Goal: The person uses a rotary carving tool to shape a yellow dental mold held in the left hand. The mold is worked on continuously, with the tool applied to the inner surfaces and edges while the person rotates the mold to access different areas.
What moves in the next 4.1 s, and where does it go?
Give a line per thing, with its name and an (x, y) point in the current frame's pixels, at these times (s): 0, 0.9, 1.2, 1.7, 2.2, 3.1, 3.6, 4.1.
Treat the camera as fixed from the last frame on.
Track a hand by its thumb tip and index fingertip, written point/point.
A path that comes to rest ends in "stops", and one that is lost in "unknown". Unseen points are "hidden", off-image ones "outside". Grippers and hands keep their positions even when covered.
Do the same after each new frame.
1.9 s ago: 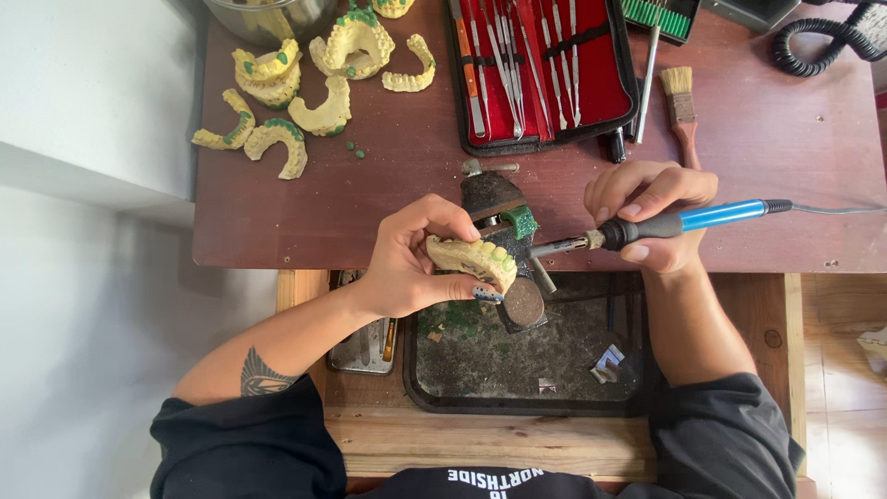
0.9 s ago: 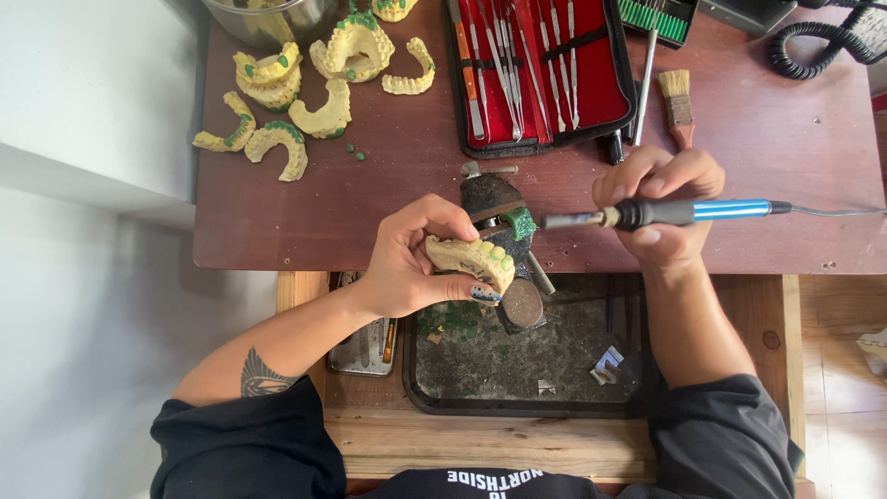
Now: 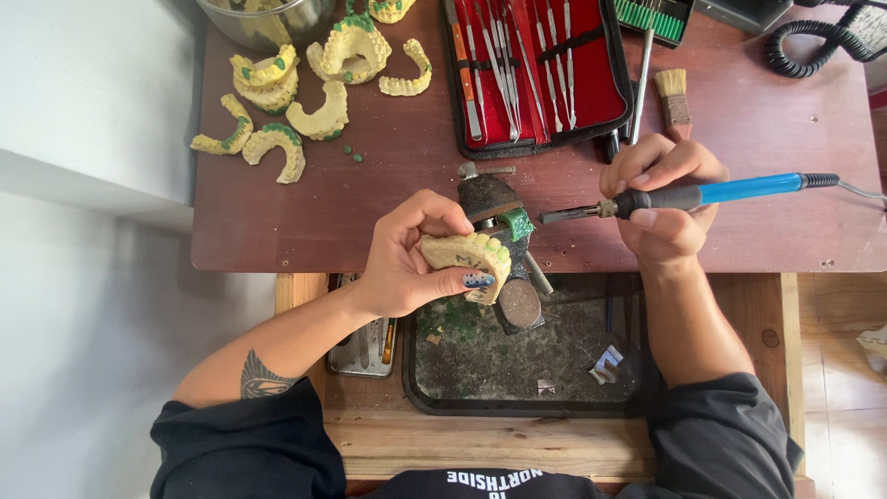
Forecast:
blue and gray corded pen tool: (676, 198) (673, 198) (673, 198) (673, 199) (680, 202) (651, 222) stops
right hand: (637, 214)/(646, 190) (633, 212)/(643, 189) (632, 212)/(644, 189) (632, 212)/(645, 190) (642, 222)/(652, 192) (610, 253)/(622, 214) stops

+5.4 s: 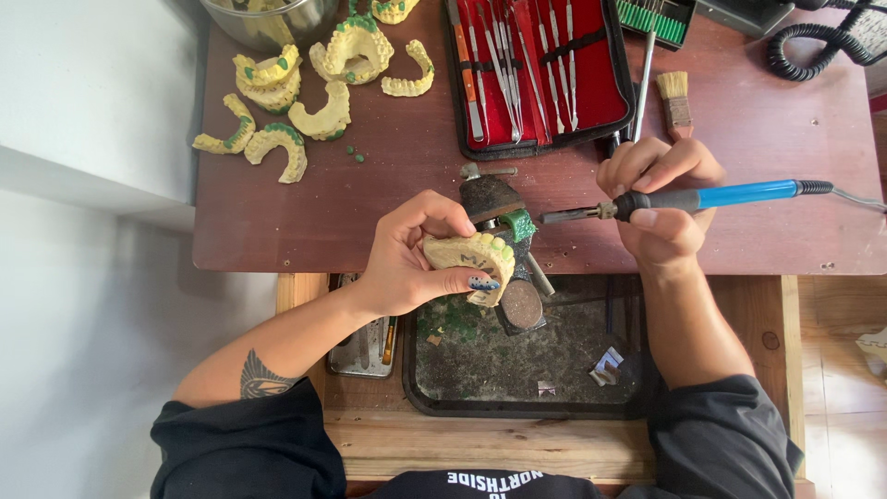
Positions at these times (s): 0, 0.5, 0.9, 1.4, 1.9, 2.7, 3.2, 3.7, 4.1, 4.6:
blue and gray corded pen tool: (674, 201) (673, 201) (672, 200) (672, 200) (664, 224) stops
right hand: (634, 219)/(649, 191) (628, 220)/(646, 193) (631, 218)/(647, 191) (630, 216)/(646, 192) (624, 253)/(637, 215) (613, 255)/(625, 217) stops

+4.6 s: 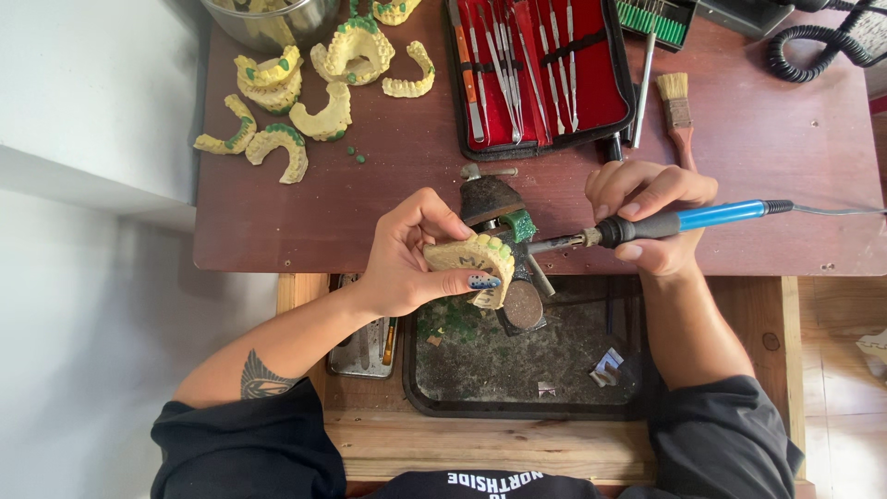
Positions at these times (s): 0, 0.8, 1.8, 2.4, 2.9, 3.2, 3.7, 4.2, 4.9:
blue and gray corded pen tool: (660, 226) (672, 213) (674, 206) (678, 211) (656, 226) stops
right hand: (611, 256)/(629, 218) (632, 237)/(649, 204) (631, 226)/(649, 196) (638, 233)/(649, 202) (619, 258)/(627, 220) stops

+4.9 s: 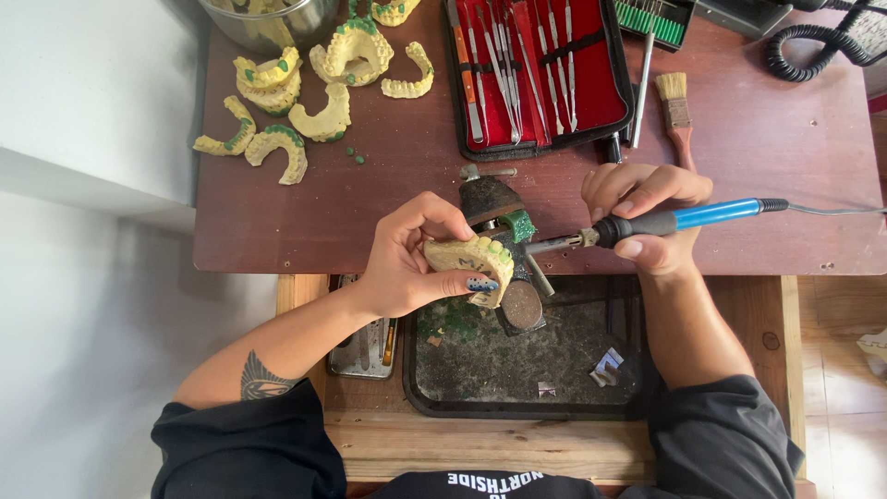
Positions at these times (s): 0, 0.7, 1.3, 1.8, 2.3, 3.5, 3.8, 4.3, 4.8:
yellow dental mold with green wax: (475, 258) (475, 258) (475, 258) (475, 258) (475, 259) (471, 284) (469, 282) (459, 267) (444, 270)
blue and gray corded pen tool: (654, 223) (654, 221) (657, 226) (660, 228) (657, 227) (676, 182) (667, 176) (663, 177) (661, 180)
left hand: (482, 282)/(464, 236) (481, 283)/(464, 236) (481, 283)/(464, 236) (481, 282)/(464, 236) (480, 282)/(465, 237) (478, 317)/(468, 275) (467, 307)/(453, 261) (443, 324)/(447, 222) (403, 350)/(459, 230)
right hand: (614, 252)/(625, 215) (616, 251)/(625, 214) (616, 260)/(627, 221) (612, 260)/(630, 223) (611, 258)/(629, 219) (643, 194)/(671, 163) (636, 188)/(663, 154) (622, 192)/(651, 153) (626, 195)/(649, 161)

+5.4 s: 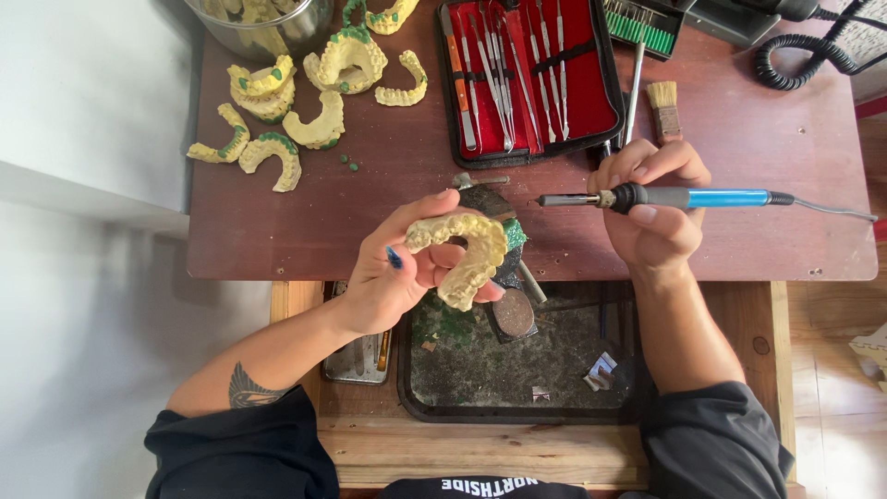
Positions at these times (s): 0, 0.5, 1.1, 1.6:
yellow dental mold with green wax: (467, 249) (460, 256) (463, 278) (471, 289)
left hand: (401, 259)/(453, 205) (448, 253)/(463, 231) (468, 267)/(464, 237) (474, 279)/(474, 256)
right hand: (631, 218)/(643, 183) (621, 229)/(633, 197) stops

